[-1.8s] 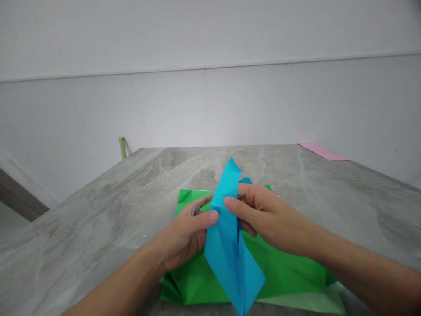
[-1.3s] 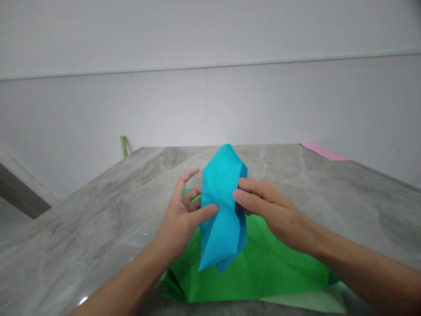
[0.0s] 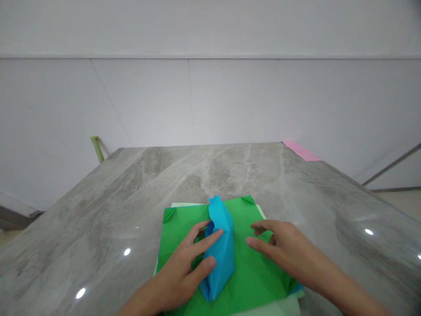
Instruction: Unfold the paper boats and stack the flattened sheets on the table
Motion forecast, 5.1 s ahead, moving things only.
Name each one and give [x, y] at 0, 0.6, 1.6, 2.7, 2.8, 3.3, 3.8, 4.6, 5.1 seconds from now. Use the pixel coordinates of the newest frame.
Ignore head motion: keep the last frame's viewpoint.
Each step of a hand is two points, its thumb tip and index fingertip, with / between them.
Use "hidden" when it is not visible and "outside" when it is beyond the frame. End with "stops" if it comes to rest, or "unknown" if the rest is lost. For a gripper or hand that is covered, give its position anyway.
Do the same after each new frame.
blue folded paper sheet: [220, 248] [230, 247] [223, 232] [227, 246] [227, 246] [232, 241] [232, 247] [221, 256] [219, 252]
left hand: [213, 256]/[222, 234] [230, 237]/[230, 200] [199, 218]/[197, 223] [196, 208]/[200, 219] [193, 208]/[194, 218] [200, 219]/[197, 229] [186, 246]/[170, 227] [176, 238]/[164, 223] [180, 227]/[172, 227]
right hand: [246, 235]/[249, 223] [225, 231]/[226, 224] [243, 222]/[247, 227] [253, 210]/[251, 218] [255, 207]/[255, 215] [252, 210]/[253, 220] [270, 215]/[274, 225] [264, 240]/[267, 238] [256, 231]/[255, 221]

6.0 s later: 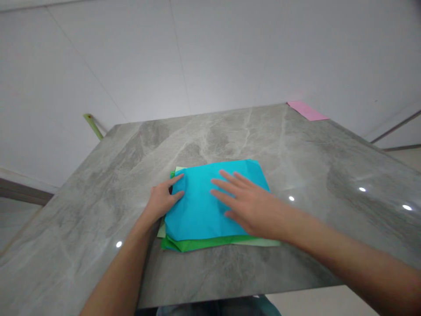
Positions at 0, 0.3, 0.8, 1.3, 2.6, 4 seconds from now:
blue folded paper sheet: [216, 202] [223, 198] [223, 198] [224, 200] hidden hidden
stack of colored paper sheets: [217, 218] [217, 218] [217, 218] [222, 209] [207, 229] [210, 220]
left hand: [183, 192]/[181, 175] [179, 193]/[164, 172] [173, 245]/[180, 232] [182, 210]/[167, 206] [147, 220]/[163, 224] [219, 181]/[216, 179]
right hand: [229, 215]/[211, 195] [195, 264]/[181, 222] [198, 261]/[183, 223] [210, 212]/[200, 203] [272, 216]/[258, 225] [218, 276]/[201, 241]

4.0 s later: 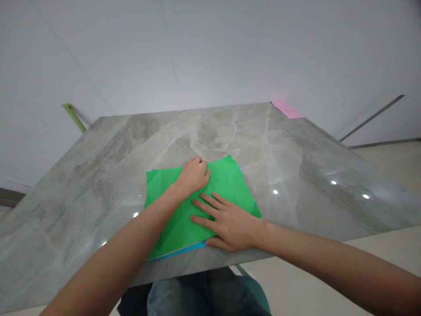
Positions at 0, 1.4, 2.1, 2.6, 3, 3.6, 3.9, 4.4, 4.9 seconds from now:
stack of colored paper sheets: [199, 204] [199, 212] [195, 208] [196, 210] [195, 205] stops
left hand: [208, 170]/[206, 169] [225, 179]/[228, 168] [206, 251]/[224, 226] [193, 258]/[207, 228] [189, 251]/[200, 234] [171, 224]/[164, 202] [191, 197]/[188, 175] [163, 199]/[167, 184] [155, 247]/[146, 204]
right hand: [206, 249]/[191, 222] [236, 185]/[242, 166] [203, 174]/[206, 169] [184, 172]/[189, 170] [162, 175]/[169, 171] [208, 207]/[209, 182] [207, 208]/[206, 183] [222, 191]/[223, 171] [237, 208]/[230, 189]

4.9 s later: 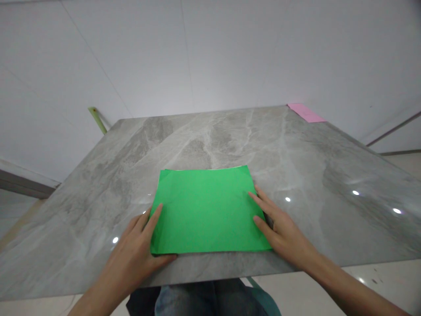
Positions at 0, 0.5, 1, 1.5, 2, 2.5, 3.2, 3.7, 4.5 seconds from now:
stack of colored paper sheets: [208, 210] [209, 207] [209, 204] [207, 205] [211, 205] [212, 208] [210, 207] [213, 206] [217, 207]
left hand: [169, 248]/[162, 205] [171, 244]/[166, 206] [167, 241]/[166, 208] [199, 191]/[200, 177] [228, 171]/[221, 168] [224, 166]/[216, 170] [251, 167]/[245, 166] [230, 172]/[222, 159] [193, 220]/[189, 196]
right hand: [255, 214]/[247, 194] [244, 244]/[241, 206] [248, 240]/[244, 209] [248, 241]/[243, 211] [233, 251]/[229, 224] [209, 252]/[202, 228] [256, 247]/[245, 231] [269, 212]/[264, 186] [242, 192]/[238, 171]

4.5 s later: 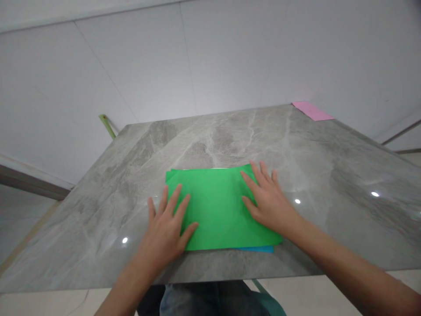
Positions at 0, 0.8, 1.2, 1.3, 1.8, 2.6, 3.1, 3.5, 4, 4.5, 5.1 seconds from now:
stack of colored paper sheets: [217, 208] [218, 204] [202, 214] [199, 215] [201, 208] [172, 206] [142, 201] [141, 203] [153, 200] [152, 204] [156, 202]
single green paper sheet: hidden hidden hidden hidden hidden [177, 202] [146, 198] [197, 187] [244, 166] stops
left hand: [194, 220]/[191, 197] [189, 214]/[186, 196] [183, 214]/[183, 199] [178, 210]/[180, 196] [212, 254]/[208, 217] [217, 248]/[225, 237] [157, 231]/[163, 227] [217, 236]/[223, 230] [116, 216]/[106, 209] [125, 219]/[119, 211] [134, 226]/[127, 216]
right hand: [243, 193]/[239, 173] [219, 191]/[218, 171] [214, 210]/[223, 185] [209, 226]/[212, 195] [198, 197]/[188, 184] [230, 165]/[222, 159] [228, 171]/[222, 169] [212, 179]/[210, 173] [253, 160]/[254, 146] [191, 235]/[188, 231] [197, 243]/[196, 247]

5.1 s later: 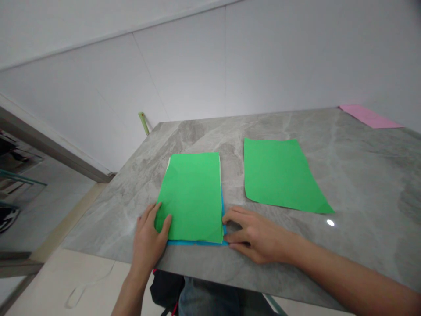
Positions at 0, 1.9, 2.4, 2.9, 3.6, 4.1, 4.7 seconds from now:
stack of colored paper sheets: [192, 197] [195, 201] [197, 199] [197, 198] [197, 201] [198, 200] [174, 190]
left hand: [169, 216]/[162, 205] [164, 181]/[167, 175] [169, 165]/[168, 158] [210, 156]/[209, 150] [212, 157]/[210, 157] [231, 188]/[229, 171] [205, 186]/[211, 173]

